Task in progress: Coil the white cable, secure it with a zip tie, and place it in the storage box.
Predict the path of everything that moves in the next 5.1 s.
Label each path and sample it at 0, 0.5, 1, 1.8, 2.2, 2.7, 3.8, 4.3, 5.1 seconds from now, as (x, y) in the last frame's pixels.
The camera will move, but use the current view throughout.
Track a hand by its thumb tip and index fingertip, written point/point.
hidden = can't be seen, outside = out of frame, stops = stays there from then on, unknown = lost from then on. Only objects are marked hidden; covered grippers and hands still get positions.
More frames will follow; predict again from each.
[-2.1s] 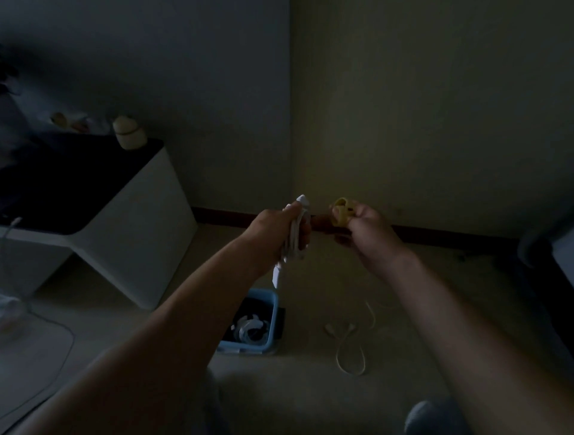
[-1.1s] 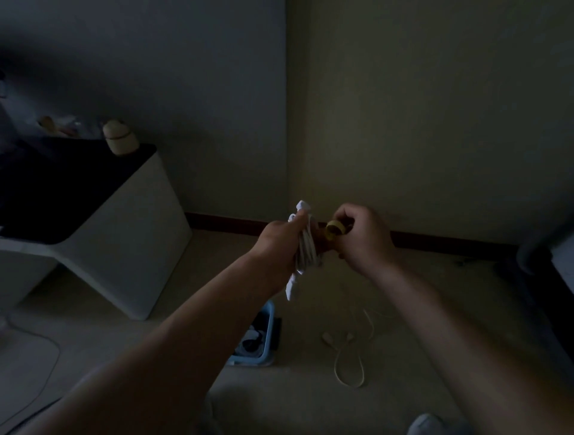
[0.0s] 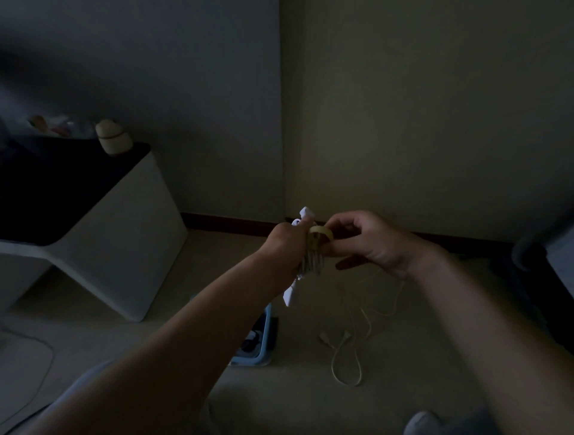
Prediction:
white extension cable: (309, 254) (311, 255) (310, 255) (307, 247) (310, 250) (302, 248) (302, 251) (302, 250) (308, 235)
yellow cable tie: (319, 235) (316, 238) (313, 241) (306, 236) (312, 234) (312, 229) hidden hidden hidden
left hand: (309, 213)/(319, 235) (311, 220)/(317, 235) (306, 218)/(318, 236) (301, 212)/(318, 229) (298, 215)/(317, 225) (292, 209)/(311, 223) (294, 219)/(306, 227) (297, 216)/(312, 229) (301, 234)/(310, 232)
right hand: (319, 249)/(319, 240) (308, 226)/(309, 239) (321, 243)/(321, 253) (308, 240)/(303, 240) (300, 231)/(308, 229) (295, 228)/(322, 222) (292, 236)/(299, 236) (291, 240)/(305, 238) (314, 231)/(315, 224)

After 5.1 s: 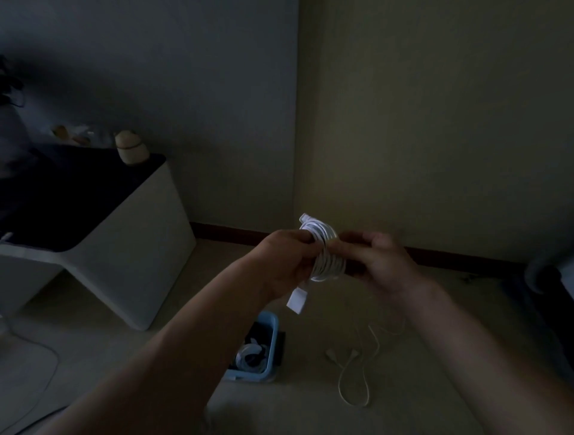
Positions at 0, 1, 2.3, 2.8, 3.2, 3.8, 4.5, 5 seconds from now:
white extension cable: (324, 250) (324, 258) (332, 270) (340, 266) (348, 264) (345, 272) (333, 288) (335, 292)
yellow cable tie: hidden (328, 260) (334, 268) (340, 261) (341, 260) (329, 269) (340, 265) (347, 266)
left hand: (316, 249)/(325, 247) (319, 262)/(328, 257) (324, 279)/(337, 272) (332, 272)/(347, 272) (331, 267)/(338, 269) (330, 278)/(337, 262) (334, 275)/(337, 267) (341, 276)/(346, 266)
right hand: (331, 248)/(331, 240) (324, 265)/(329, 255) (325, 273)/(335, 260) (327, 264)/(338, 248) (342, 260)/(343, 251) (338, 263)/(338, 251) (333, 278)/(332, 260) (340, 281)/(335, 260)

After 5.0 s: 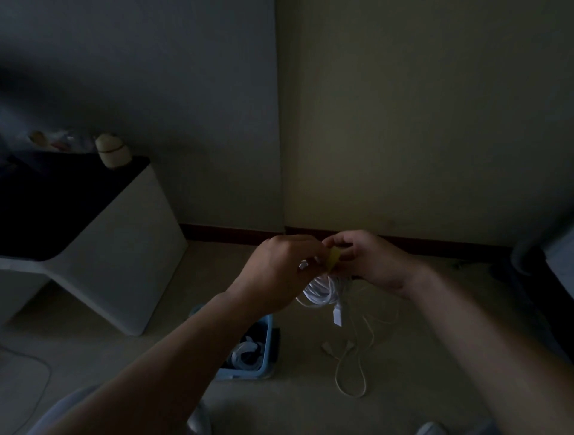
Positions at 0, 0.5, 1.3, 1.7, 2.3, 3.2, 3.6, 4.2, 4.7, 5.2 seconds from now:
white extension cable: (322, 285) (322, 284) (322, 290) (316, 294) (307, 300) (303, 306) (303, 303) (318, 293) (322, 283) (318, 279)
yellow cable tie: (333, 258) (335, 256) (332, 256) (330, 259) (321, 269) (319, 275) (317, 276) (326, 266) (326, 263) (322, 259)
left hand: (327, 268)/(331, 258) (325, 264)/(333, 254) (322, 267)/(327, 260) (323, 263)/(325, 261) (317, 273)/(315, 263) (320, 274)/(310, 270) (316, 273)/(309, 266) (322, 287)/(328, 258) (320, 273)/(329, 246) (315, 268)/(322, 244)
right hand: (327, 273)/(321, 253) (326, 266)/(317, 250) (324, 284)/(317, 267) (317, 289)/(312, 265) (310, 298)/(300, 260) (305, 300)/(316, 273) (315, 270)/(314, 265) (319, 259)/(318, 248) (323, 248)/(332, 235) (318, 239)/(318, 255)

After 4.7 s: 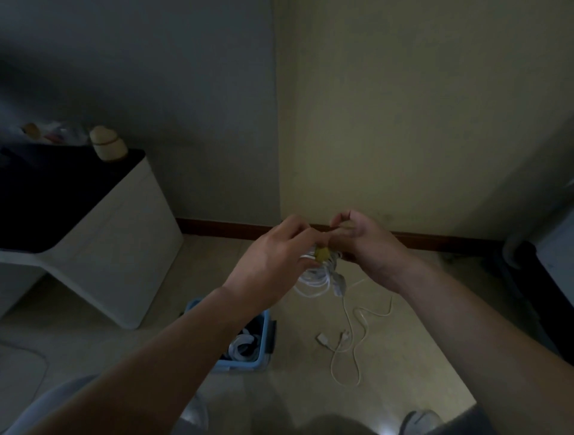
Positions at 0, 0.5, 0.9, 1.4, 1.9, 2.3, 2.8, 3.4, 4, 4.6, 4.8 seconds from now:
white extension cable: (317, 273) (314, 269) (310, 275) (306, 279) (263, 273) (231, 291) (226, 315) (231, 333) (230, 333) (237, 332) (233, 335)
yellow cable tie: (322, 254) (318, 250) (314, 259) (315, 260) (281, 252) (247, 272) (235, 302) (240, 323) (233, 324) stops
left hand: (316, 263)/(325, 236) (311, 258)/(318, 234) (311, 267)/(317, 246) (311, 272)/(304, 249) (255, 277)/(256, 267) (227, 292)/(226, 289) (223, 314)/(220, 315) (227, 332)/(213, 325) (224, 331)/(211, 333) (223, 319)/(221, 315) (262, 317)/(259, 315)
right hand: (319, 239)/(328, 226) (314, 230)/(314, 246) (313, 254)/(308, 254) (303, 280)/(297, 273) (266, 266)/(260, 267) (234, 281)/(232, 287) (244, 315)/(236, 312) (248, 339)/(246, 328) (233, 340)/(240, 333) (256, 325)/(260, 319) (295, 323)/(295, 321)

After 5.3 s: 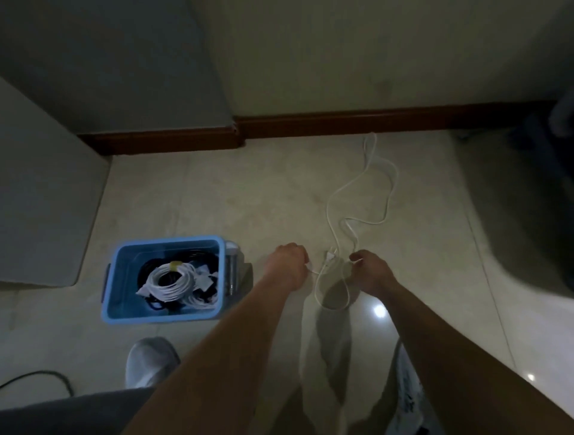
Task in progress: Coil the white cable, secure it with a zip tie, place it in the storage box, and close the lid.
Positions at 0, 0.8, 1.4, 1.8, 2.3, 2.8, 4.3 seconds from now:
white extension cable: (359, 215) (357, 211) (359, 232) (378, 247) (340, 345) (339, 318) (394, 378)
left hand: (301, 264)/(304, 258) (314, 285)/(308, 262) (334, 216)/(329, 195) (277, 116)/(260, 158) (168, 104)/(202, 183) unknown
right hand: (353, 270)/(351, 260) (315, 263)/(321, 270) (313, 196)/(333, 209) (259, 100)/(356, 134) (164, 88)/(232, 118) (236, 90)/(259, 133) (175, 40)/(307, 89)

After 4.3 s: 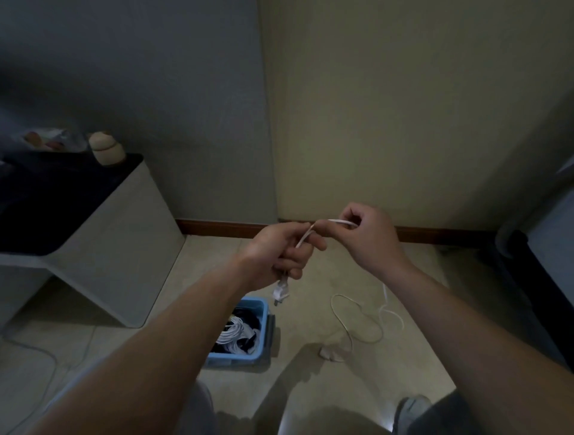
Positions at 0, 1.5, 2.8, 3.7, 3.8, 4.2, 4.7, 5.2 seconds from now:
white extension cable: (368, 309) (348, 297) (308, 255) (322, 238) (313, 240) (322, 237) (294, 239) (286, 246)
left hand: (309, 224)/(324, 248) (314, 210)/(334, 257) (269, 195)/(290, 202) (306, 203)/(339, 255) (304, 200)/(340, 256) (317, 221)/(323, 238) (276, 198)/(287, 207) (279, 194)/(297, 212)
right hand: (317, 220)/(346, 232) (305, 252)/(309, 257) (307, 260)/(293, 255) (317, 233)/(314, 247) (320, 228)/(323, 239) (331, 223)/(332, 233) (315, 249)/(302, 255) (304, 258)/(294, 262)

